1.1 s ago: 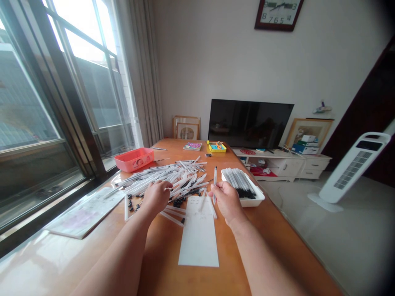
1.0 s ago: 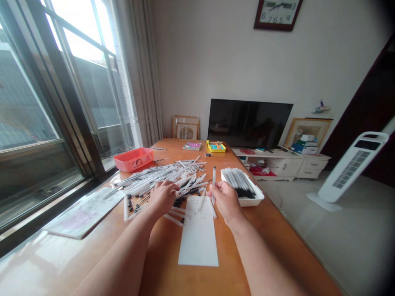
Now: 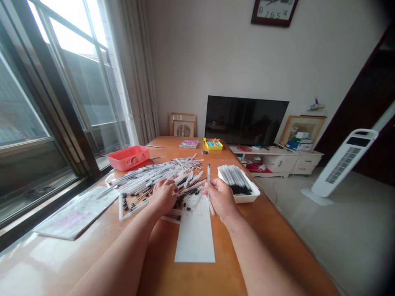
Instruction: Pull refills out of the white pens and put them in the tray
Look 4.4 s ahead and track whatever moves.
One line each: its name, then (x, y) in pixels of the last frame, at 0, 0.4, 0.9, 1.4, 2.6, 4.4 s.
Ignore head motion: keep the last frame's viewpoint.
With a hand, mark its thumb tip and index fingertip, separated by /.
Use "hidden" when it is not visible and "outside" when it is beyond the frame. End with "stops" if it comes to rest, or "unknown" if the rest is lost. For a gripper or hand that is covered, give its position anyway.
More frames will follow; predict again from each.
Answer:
white pen with black tip: (209, 181) (209, 179) (204, 183) (204, 182) (205, 182) (248, 177)
left hand: (175, 195)/(179, 193) (181, 185)/(182, 184) (185, 185)/(183, 182) (186, 186)/(184, 184) (193, 193)/(190, 194) (178, 182)/(177, 182)
right hand: (206, 182)/(207, 186) (207, 181)/(207, 185) (207, 180)/(209, 181) (207, 179)/(208, 179) (205, 180)/(206, 183) (253, 175)/(255, 173)

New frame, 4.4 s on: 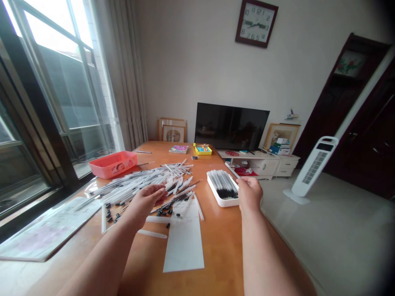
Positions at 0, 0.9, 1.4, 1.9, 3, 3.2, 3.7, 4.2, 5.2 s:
left hand: (168, 189)/(166, 189) (164, 187)/(163, 189) (145, 184)/(145, 183) (147, 193)/(148, 192) (161, 204)/(164, 205) (162, 206)/(164, 207) (164, 204)/(165, 206) (163, 202)/(165, 204) (166, 186)/(165, 188)
right hand: (239, 179)/(241, 178) (238, 187)/(237, 185) (230, 180)/(229, 177) (201, 191)/(198, 190) (199, 193)/(196, 193) (198, 193)/(195, 194) (197, 194)/(194, 195) (197, 194)/(194, 195) (194, 194)/(191, 194)

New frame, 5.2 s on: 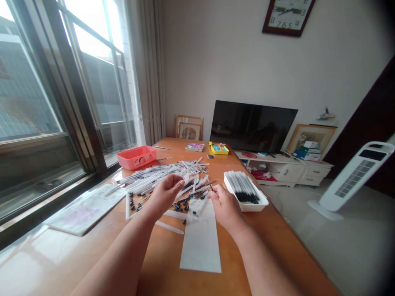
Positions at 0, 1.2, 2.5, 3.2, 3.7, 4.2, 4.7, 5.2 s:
translucent white pen barrel: hidden hidden (158, 179) (196, 210) (193, 215) (196, 214) stops
right hand: (213, 193)/(210, 193) (219, 187)/(218, 189) (218, 187)/(217, 189) (219, 183)/(218, 188) (221, 182)/(221, 185) (221, 182)/(220, 183) (222, 182)/(221, 183) (219, 183)/(217, 186)

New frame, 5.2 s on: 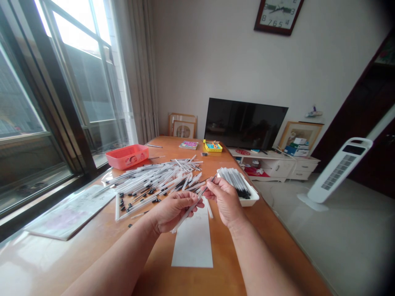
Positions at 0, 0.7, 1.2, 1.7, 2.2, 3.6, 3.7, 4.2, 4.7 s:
translucent white pen barrel: (188, 211) (186, 208) (174, 200) (172, 199) (172, 199) (179, 204) (179, 204) (181, 205) (187, 205)
small black pen tip: (186, 211) (186, 211) (186, 211) (187, 209) (187, 202) (192, 197) (191, 197) (191, 199) hidden
left hand: (199, 198)/(199, 202) (196, 195)/(197, 199) (183, 186)/(184, 187) (179, 184)/(180, 185) (181, 186)/(183, 186) (191, 197)/(191, 202) (191, 197)/(191, 202) (193, 201)/(191, 205) (194, 202)/(192, 207)
right hand: (210, 181)/(208, 183) (202, 188)/(199, 188) (197, 195)/(194, 194) (189, 210)/(187, 209) (190, 204)/(187, 204) (195, 196)/(195, 194) (195, 196)/(194, 194) (195, 196)/(195, 198) (197, 191)/(200, 204)

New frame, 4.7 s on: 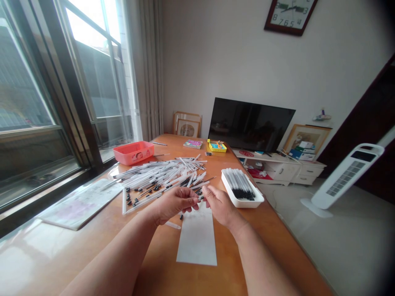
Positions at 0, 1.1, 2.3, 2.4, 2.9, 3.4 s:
translucent white pen barrel: (193, 202) (195, 202) (198, 199) (199, 198) (199, 196) (200, 193)

